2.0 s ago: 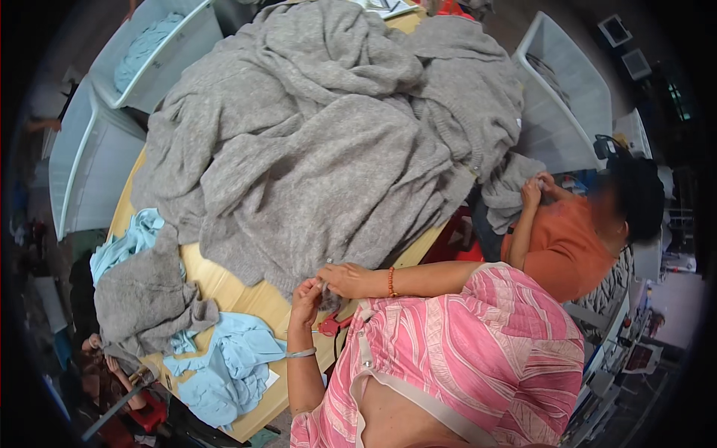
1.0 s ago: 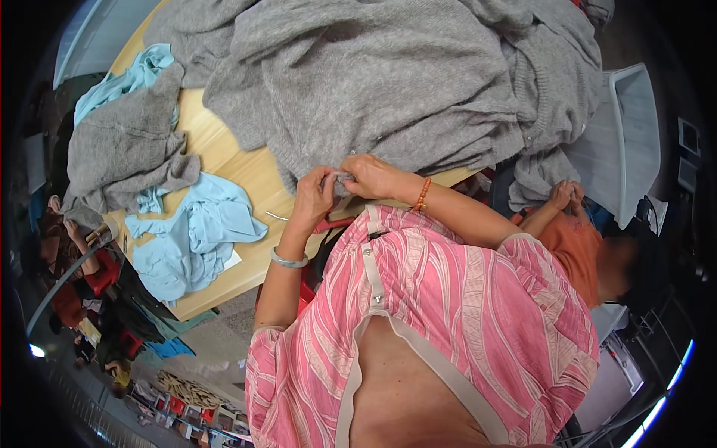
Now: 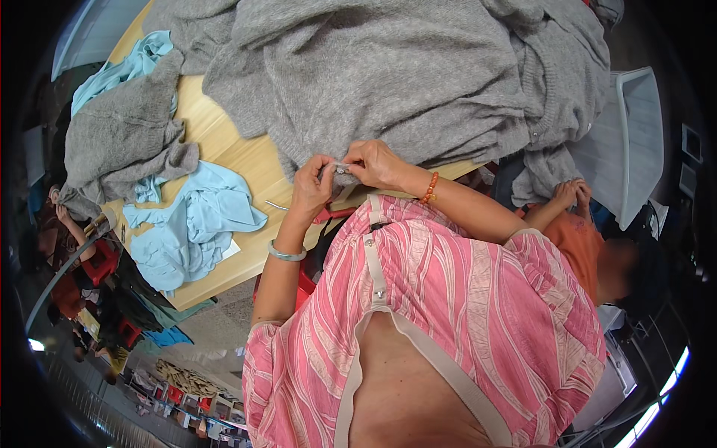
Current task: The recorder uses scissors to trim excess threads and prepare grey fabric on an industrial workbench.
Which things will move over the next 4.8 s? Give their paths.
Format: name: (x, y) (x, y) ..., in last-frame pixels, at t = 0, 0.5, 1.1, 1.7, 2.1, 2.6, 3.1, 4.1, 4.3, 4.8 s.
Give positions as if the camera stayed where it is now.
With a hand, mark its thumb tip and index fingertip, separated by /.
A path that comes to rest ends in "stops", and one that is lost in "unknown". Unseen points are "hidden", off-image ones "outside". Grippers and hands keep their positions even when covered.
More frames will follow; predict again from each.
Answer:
grey knit cardigan: (361, 72) (359, 71) (362, 72) (365, 73) (366, 73) (376, 69) (377, 64) (368, 64) (367, 68) (369, 72)
left hand: (330, 165)/(331, 164) (330, 168)/(332, 168) (318, 169)/(315, 151) (354, 175)/(349, 177) (344, 174)/(347, 169) (352, 148)/(350, 143) (358, 150)/(358, 153) (351, 152)/(349, 151) stops
right hand: (351, 168)/(350, 165) (345, 174)/(344, 169) (343, 169)/(353, 171) (361, 167)/(362, 169) (367, 178)/(363, 171) (365, 165)/(365, 158) (367, 161)/(363, 152) (364, 158)/(366, 149) stops

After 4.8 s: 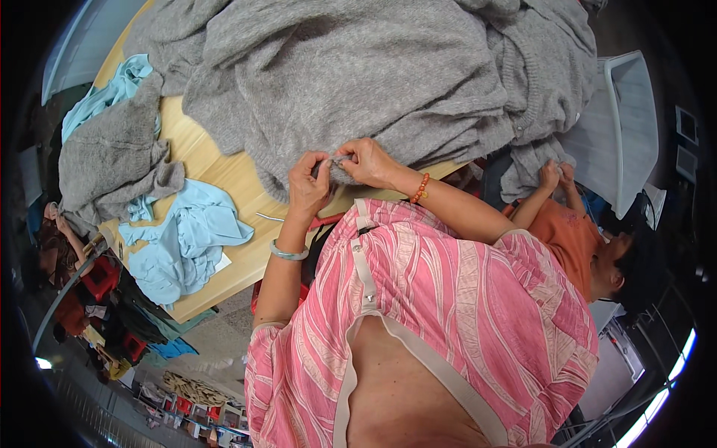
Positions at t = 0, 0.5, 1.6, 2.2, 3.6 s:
grey knit cardigan: (341, 81) (342, 83) (339, 84) (342, 82) (364, 64)
left hand: (326, 162)/(326, 159) (328, 166)/(329, 165) (319, 167)/(322, 164) (307, 160)/(303, 157) (319, 164)/(314, 163)
right hand: (343, 161)/(340, 154) (346, 166)/(344, 162) (335, 167)/(339, 166) (335, 167)/(336, 166) (328, 158)/(331, 157)

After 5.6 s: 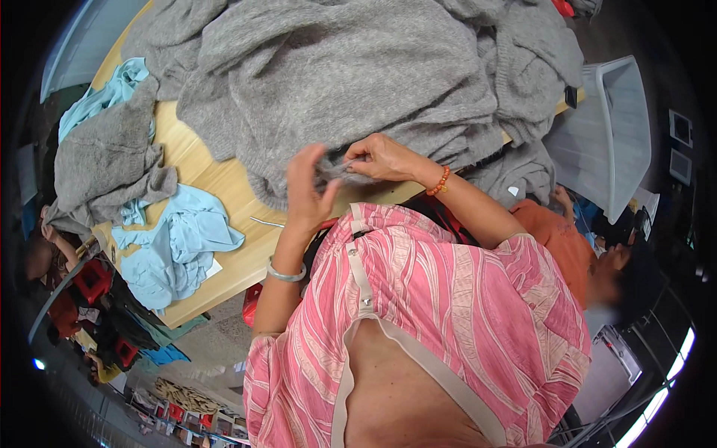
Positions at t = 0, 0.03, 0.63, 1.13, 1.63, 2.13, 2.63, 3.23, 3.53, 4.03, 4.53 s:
grey knit cardigan: (334, 83) (335, 83) (340, 85) (341, 85) (341, 88) (341, 73) (348, 74) (348, 68) (346, 66) (338, 64) (339, 70)
left hand: (325, 167)/(316, 153) (333, 166)/(325, 151) (343, 172)/(343, 171) (342, 184)/(341, 183) (335, 186)/(334, 179) (332, 149)/(332, 145) (339, 146)/(338, 146) (339, 151)/(342, 152) (337, 155)/(340, 153) (334, 159)/(339, 158) (340, 170)/(336, 152)
right hand: (353, 167)/(351, 161) (352, 168)/(351, 162) (344, 156)/(351, 165) (344, 165)/(353, 172) (354, 182)/(354, 176) (350, 168)/(345, 165) (359, 163)/(353, 159) (352, 162)/(350, 156) (350, 160)/(347, 153) (348, 165)/(343, 158) (353, 163)/(355, 160)

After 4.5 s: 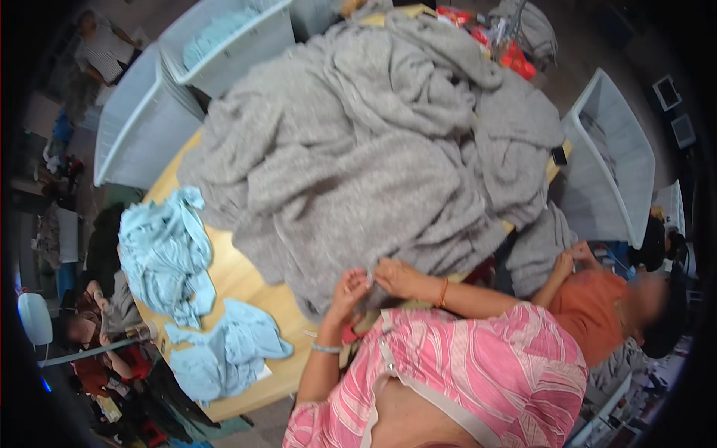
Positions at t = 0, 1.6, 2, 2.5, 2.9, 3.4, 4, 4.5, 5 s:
left hand: (368, 286)/(364, 272) (368, 273)/(371, 273) (369, 273)/(372, 274) (371, 273)/(374, 274) stops
right hand: (378, 279)/(379, 276) (376, 274)/(373, 267) (378, 277)/(373, 269) (380, 276)/(377, 271) (383, 278)/(383, 274) (382, 275)/(379, 268) (383, 276)/(381, 267) (386, 275)/(387, 270) (391, 274)/(386, 273)

